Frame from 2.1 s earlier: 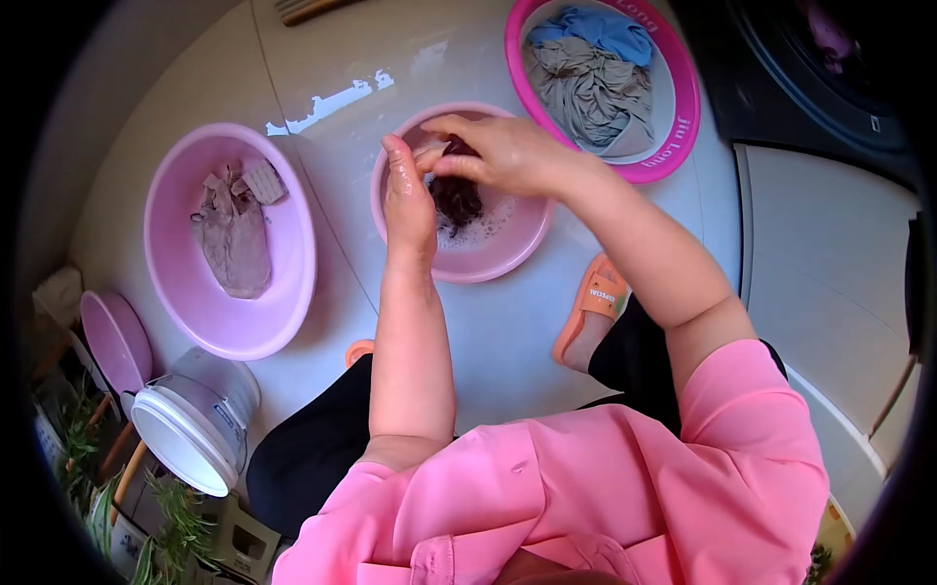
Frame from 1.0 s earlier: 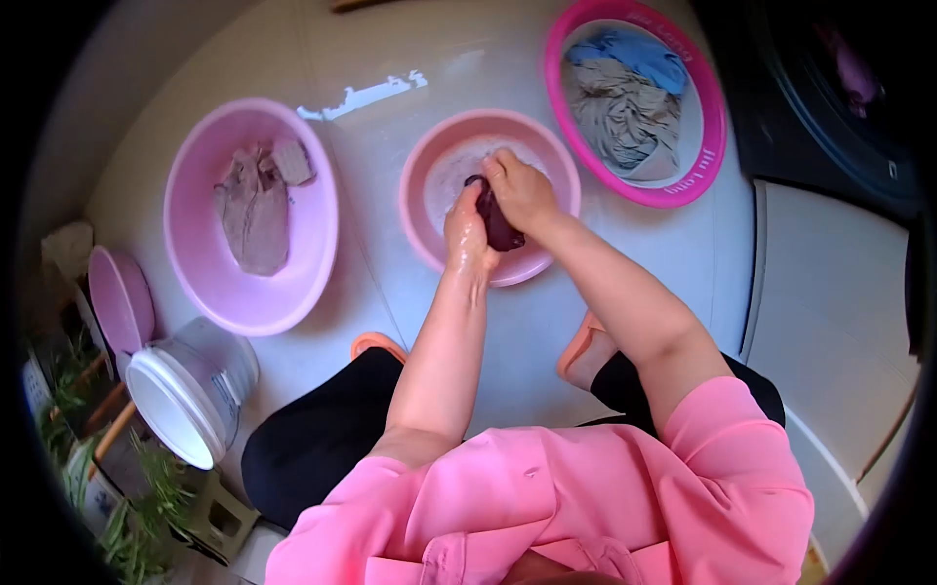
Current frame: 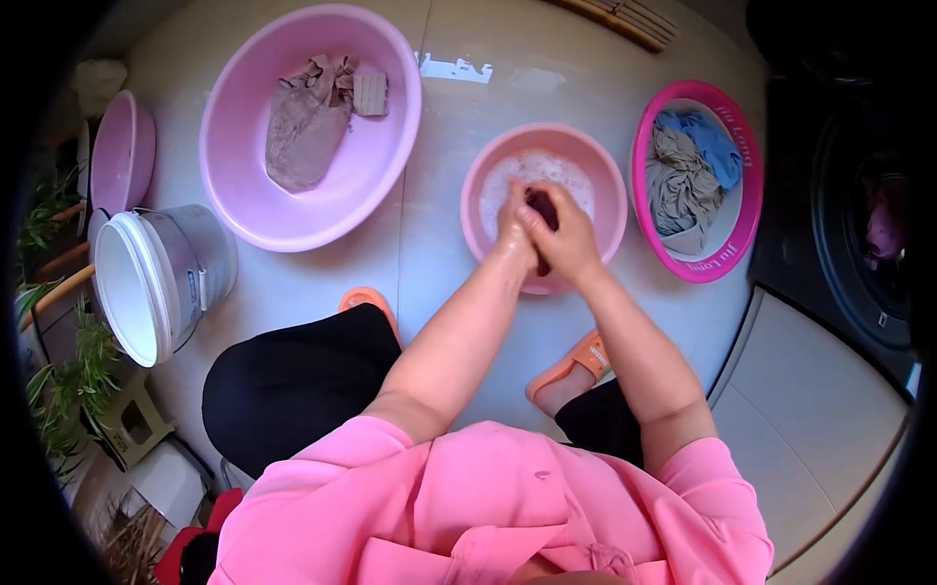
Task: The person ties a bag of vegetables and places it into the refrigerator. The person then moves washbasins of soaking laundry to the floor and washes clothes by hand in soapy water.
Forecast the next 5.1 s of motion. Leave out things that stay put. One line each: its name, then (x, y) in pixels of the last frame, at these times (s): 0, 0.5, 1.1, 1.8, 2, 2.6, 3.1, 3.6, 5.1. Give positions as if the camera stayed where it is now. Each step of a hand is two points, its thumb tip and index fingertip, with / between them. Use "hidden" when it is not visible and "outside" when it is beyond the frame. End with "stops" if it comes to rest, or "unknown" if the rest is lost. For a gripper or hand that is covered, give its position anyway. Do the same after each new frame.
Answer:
dark red cloth: (543, 216) (555, 231) (563, 234) (313, 106) (333, 109) stops
small peach-pink basin: (543, 208) (543, 208) (543, 208) (543, 208) (543, 208) (536, 181) (525, 79) (536, 53) (536, 53)
magenta-rimmed Jiu Long basin: (697, 181) (697, 181) (697, 181) (697, 181) (697, 181) (697, 181) (698, 188) (633, 224) (558, 237)
blue garment: (707, 143) (707, 143) (707, 143) (707, 143) (707, 143) (707, 143) (707, 143) (707, 143) (567, 202)
left hand: (513, 181)/(547, 195) (531, 194)/(578, 200) (534, 200)/(564, 213) (260, 156)/(311, 106) (390, 93)/(434, 82) (466, 182)/(460, 181) (480, 117)/(482, 118) (585, 155)/(568, 145) (563, 261)/(556, 223)
right hand: (528, 211)/(534, 191) (551, 238)/(554, 215) (542, 189)/(546, 212) (588, 243)/(593, 253) (603, 269)/(607, 282) (608, 213)/(597, 213) (658, 263)/(664, 247) (557, 295)/(557, 286) (562, 225)/(565, 189)

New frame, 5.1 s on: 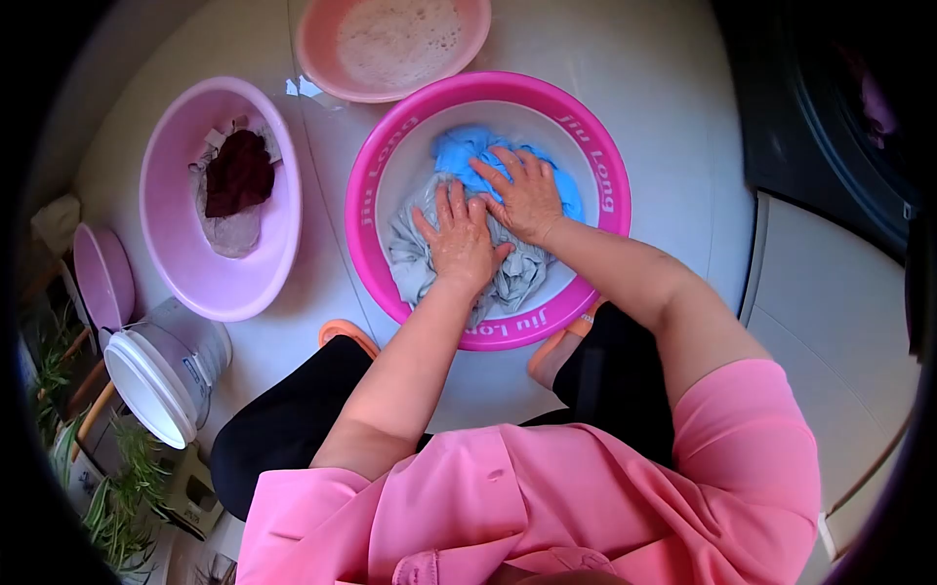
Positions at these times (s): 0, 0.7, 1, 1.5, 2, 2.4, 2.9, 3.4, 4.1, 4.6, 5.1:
blue garment: (505, 164) (507, 142) (518, 213) (507, 195) (586, 207) (511, 237) (545, 216) (515, 271) (507, 207) (535, 191) (508, 205)
left hand: (503, 237)/(479, 199) (504, 213)/(481, 194) (460, 201)/(532, 197) (495, 205)/(508, 200) (521, 201)/(553, 179) (484, 200)/(504, 200) (502, 201)/(510, 189) (474, 180)/(497, 188) (437, 153)/(471, 157) (416, 205)/(416, 185) (465, 175)/(489, 186)
right hand: (490, 198)/(476, 159) (494, 120)/(514, 121) (494, 292)/(482, 245) (489, 220)/(504, 224) (539, 305)/(560, 167) (463, 295)/(464, 260) (538, 194)/(544, 162) (442, 319)/(462, 288) (511, 235)/(510, 177) (629, 162)/(615, 153) (427, 272)/(443, 268)

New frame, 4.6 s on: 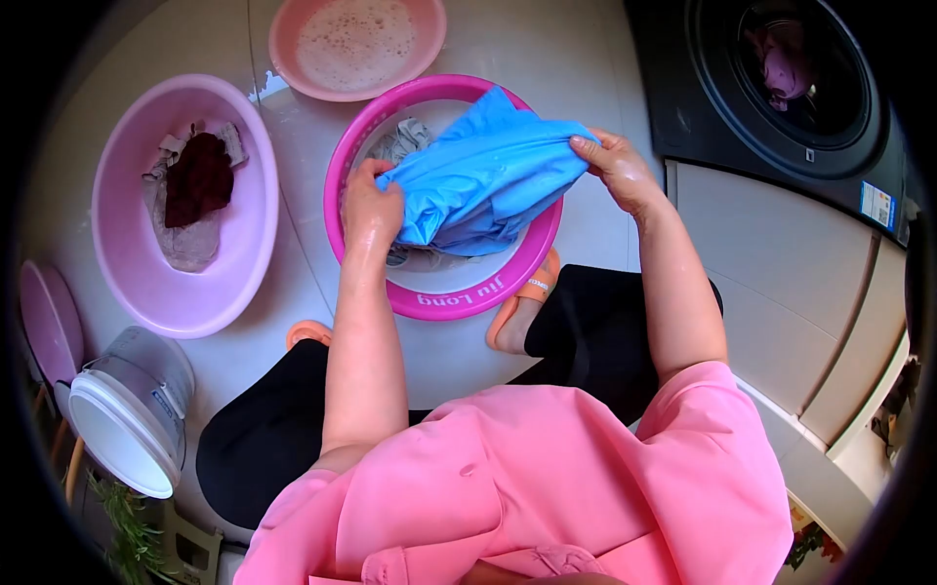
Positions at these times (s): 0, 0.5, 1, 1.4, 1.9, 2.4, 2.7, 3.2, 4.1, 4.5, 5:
blue garment: (476, 175) (458, 187) (449, 179) (458, 167) (483, 189) (499, 178) (483, 180) (446, 206) (460, 203) (465, 194) (468, 196)
left hand: (393, 186)/(389, 170) (440, 156)/(460, 164) (425, 165)/(432, 173) (460, 150)/(463, 156) (371, 138)/(383, 137) (391, 116)/(399, 124) (410, 107)/(405, 112) (429, 145)/(412, 132) (416, 170)/(438, 158) (397, 179)/(425, 165) (400, 186)/(428, 173)
right hand: (571, 136)/(556, 132) (424, 234)/(437, 229) (421, 181)/(440, 198) (486, 155)/(472, 170) (590, 170)/(579, 166) (599, 149)/(589, 167) (558, 157)/(556, 167) (457, 156)/(474, 152) (419, 152)/(429, 154) (401, 175)/(403, 173) (404, 180)/(410, 186)

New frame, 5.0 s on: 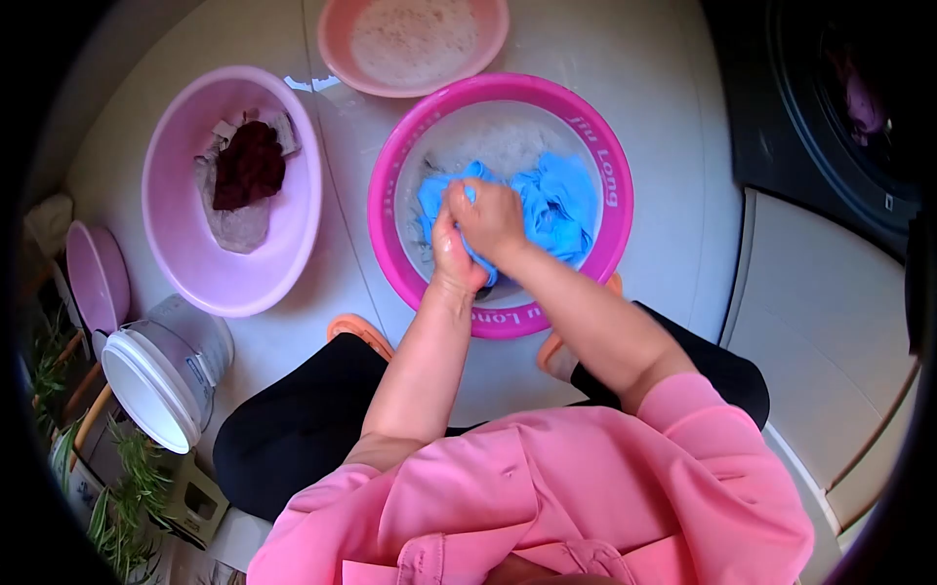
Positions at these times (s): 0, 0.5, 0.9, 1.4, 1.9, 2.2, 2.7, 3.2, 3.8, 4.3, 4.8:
blue garment: (524, 211) (500, 212) (524, 218) (526, 214) (517, 209) (509, 203) (501, 216) (523, 218) (516, 229) (511, 209) (528, 214)
left hand: (449, 193)/(482, 180) (424, 158)/(439, 167) (467, 177)/(485, 177) (443, 182)/(468, 178) (469, 169)/(464, 157) (453, 153)/(441, 151) (463, 158)/(444, 156) (456, 165)/(474, 171) (464, 152)/(485, 156) (423, 138)/(445, 138) (479, 165)/(462, 141)
right hand: (453, 187)/(462, 193) (525, 136)/(513, 122) (436, 218)/(447, 215) (459, 171)/(467, 176) (547, 143)/(536, 149) (526, 130)/(530, 135) (485, 140)/(498, 139) (444, 178)/(459, 186) (473, 143)/(484, 151) (522, 138)/(522, 154) (563, 152)/(550, 156)

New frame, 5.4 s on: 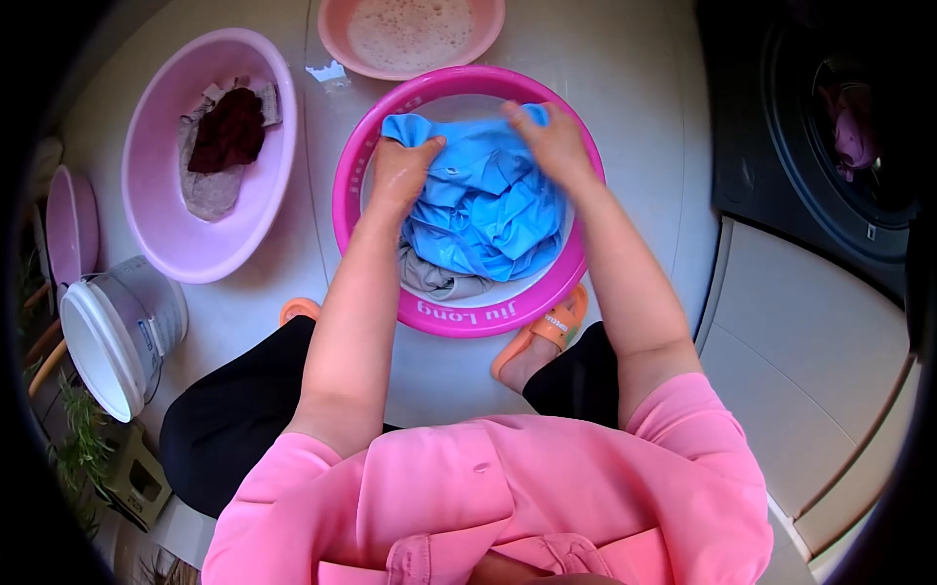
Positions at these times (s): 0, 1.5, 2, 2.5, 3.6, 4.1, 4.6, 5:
blue garment: (483, 196) (487, 216) (480, 203) (478, 216) (508, 213) (503, 220) (499, 224) (531, 223)
left hand: (448, 137)/(431, 133) (466, 146)/(475, 153) (427, 121)/(451, 135) (442, 142)/(424, 134) (432, 143)/(445, 160) (475, 181)/(470, 154) (421, 230)/(411, 185) (556, 210)/(552, 201)
right hand: (504, 114)/(539, 103) (453, 161)/(454, 143) (509, 127)/(508, 121) (484, 149)/(497, 136) (435, 162)/(442, 173) (527, 161)/(526, 158) (567, 185)/(569, 178) (589, 184)/(577, 191)

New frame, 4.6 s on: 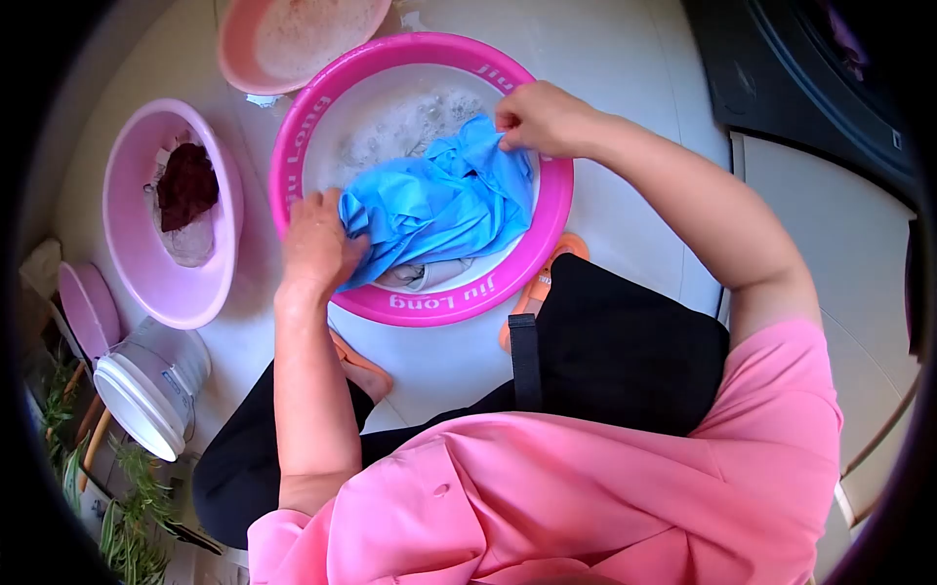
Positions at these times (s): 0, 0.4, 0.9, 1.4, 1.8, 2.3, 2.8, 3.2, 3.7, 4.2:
blue garment: (439, 202) (453, 199) (434, 187) (431, 178) (434, 189) (418, 176) (404, 176) (415, 181) (397, 171) (418, 152)
left hand: (360, 231)/(340, 187) (480, 176)/(480, 164) (376, 131)/(400, 138) (393, 97)/(391, 110) (396, 106)/(389, 118) (400, 132)/(425, 140) (382, 135)/(403, 139) (354, 116)/(388, 127) (301, 111)/(331, 148) (335, 113)/(354, 109)
right hand: (509, 137)/(512, 128) (505, 135)/(500, 146) (522, 172)/(535, 173) (442, 98)/(450, 107) (418, 110)/(436, 107) (369, 170)/(391, 180) (373, 155)/(384, 161) (420, 88)/(430, 101) (497, 156)/(515, 158) (490, 62)/(472, 85)

